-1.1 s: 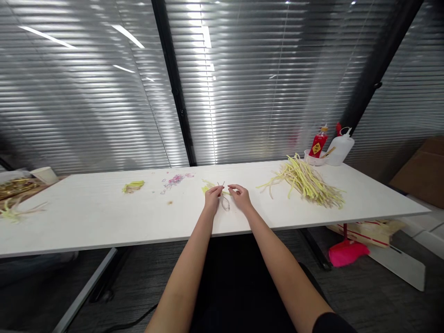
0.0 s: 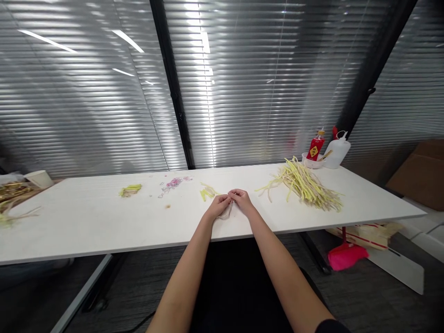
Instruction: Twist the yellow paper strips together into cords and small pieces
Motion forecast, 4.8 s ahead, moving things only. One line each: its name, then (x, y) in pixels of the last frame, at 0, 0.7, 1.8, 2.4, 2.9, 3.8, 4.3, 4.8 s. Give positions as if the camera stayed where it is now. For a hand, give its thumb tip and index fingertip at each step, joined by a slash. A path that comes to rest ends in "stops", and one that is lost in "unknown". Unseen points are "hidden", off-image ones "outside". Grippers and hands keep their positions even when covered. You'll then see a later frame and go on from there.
long yellow twisted strip: (228, 210) (225, 200) (219, 195) (219, 195) (218, 196) (221, 195) (219, 196) (217, 196)
left hand: (232, 198)/(232, 203) (224, 192)/(223, 195) (211, 187)/(211, 192) (211, 188)/(211, 192) (209, 189)/(209, 192) (209, 187)/(207, 192) (205, 187)/(205, 192) (203, 188)/(203, 192)
right hand: (230, 194)/(229, 195) (230, 193)/(228, 191) (225, 202)/(227, 198) (226, 201)/(226, 199) (224, 203)/(223, 198) (228, 197)/(226, 193) stops

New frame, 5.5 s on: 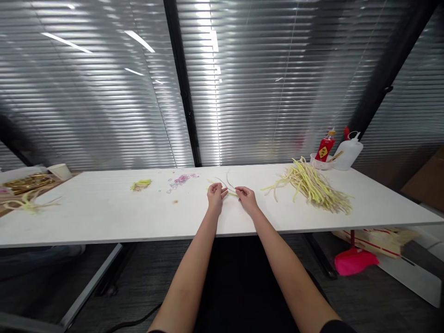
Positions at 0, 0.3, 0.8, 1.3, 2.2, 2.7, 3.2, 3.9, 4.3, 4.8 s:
left hand: (221, 183)/(219, 185) (231, 189)/(230, 188) (230, 189)/(230, 191) (230, 190)/(230, 192) (230, 188)/(229, 190) (226, 186)/(225, 188) (228, 187)/(227, 189) (227, 187)/(226, 187) stops
right hand: (236, 190)/(235, 189) (235, 191)/(234, 190) (230, 198)/(230, 192) (232, 196)/(232, 193) (235, 191)/(235, 193) (235, 192)/(234, 193) (236, 190)/(237, 193) (236, 190)/(237, 193) (240, 188)/(240, 193) (242, 186)/(242, 191)

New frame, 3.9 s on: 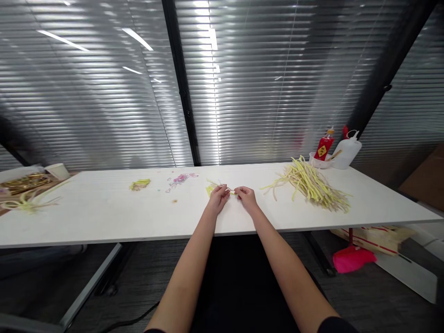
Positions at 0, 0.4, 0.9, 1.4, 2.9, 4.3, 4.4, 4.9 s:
right hand: (235, 189)/(236, 192) (239, 187)/(239, 192) (240, 186)/(241, 190) (236, 188)/(236, 189) (233, 193)/(229, 191) (231, 195)/(227, 196) (230, 196)/(228, 197) (231, 196)/(231, 201)

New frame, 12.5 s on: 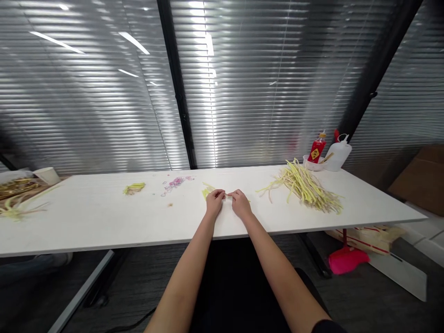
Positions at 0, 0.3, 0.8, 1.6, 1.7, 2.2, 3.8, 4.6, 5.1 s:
small bundle of long yellow strips: (15, 213) (15, 213) (15, 213) (15, 213) (15, 213) (92, 221) (181, 189) (225, 190) (268, 183)
left hand: (224, 193)/(225, 192) (225, 193)/(225, 192) (227, 194)/(227, 194) (223, 198)/(219, 184) (214, 200)/(214, 185) (116, 216)/(110, 206) (195, 189)/(194, 187) (229, 179)/(230, 188) (230, 189)/(227, 186)
right hand: (234, 197)/(227, 195) (229, 196)/(227, 195) (231, 196)/(229, 197) (232, 196)/(230, 197) (231, 196)/(230, 198) (232, 198)/(231, 201) (144, 293)/(134, 286) (229, 209)/(229, 203) (264, 192)/(263, 193)

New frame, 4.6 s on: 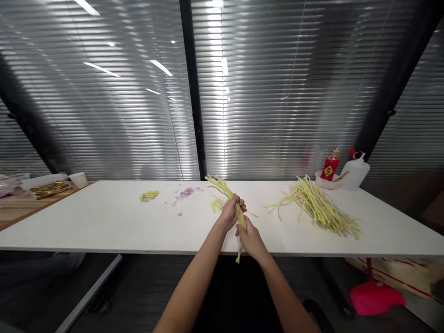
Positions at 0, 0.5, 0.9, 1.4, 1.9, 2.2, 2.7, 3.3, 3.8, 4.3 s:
long yellow twisted strip: (251, 214) (251, 214) (251, 214) (251, 214) (236, 210) (241, 208) (249, 204) stops
small bundle of long yellow strips: (234, 205) (277, 201) (325, 184) (314, 196) hidden hidden hidden hidden hidden hidden
bunch of short yellow pieces: (216, 204) (216, 204) (216, 204) (216, 204) (216, 204) (215, 203) (218, 204) (227, 207) (238, 210) (242, 213)
left hand: (239, 193)/(239, 202) (239, 203)/(237, 199) (245, 212)/(242, 206) (229, 206)/(229, 203) (222, 212)/(225, 205) (221, 211)/(221, 204) (232, 212)/(225, 206) (231, 206)/(223, 205) (235, 208)/(236, 209) (239, 216)/(239, 217)
right hand: (238, 224)/(238, 217) (274, 209)/(273, 210) (329, 194)/(330, 192) (297, 190)/(300, 184) (243, 214)/(243, 216) (247, 213)/(246, 214) (255, 208)/(253, 209) (250, 209)/(247, 208) (243, 214)/(242, 216) (248, 213)/(247, 212)

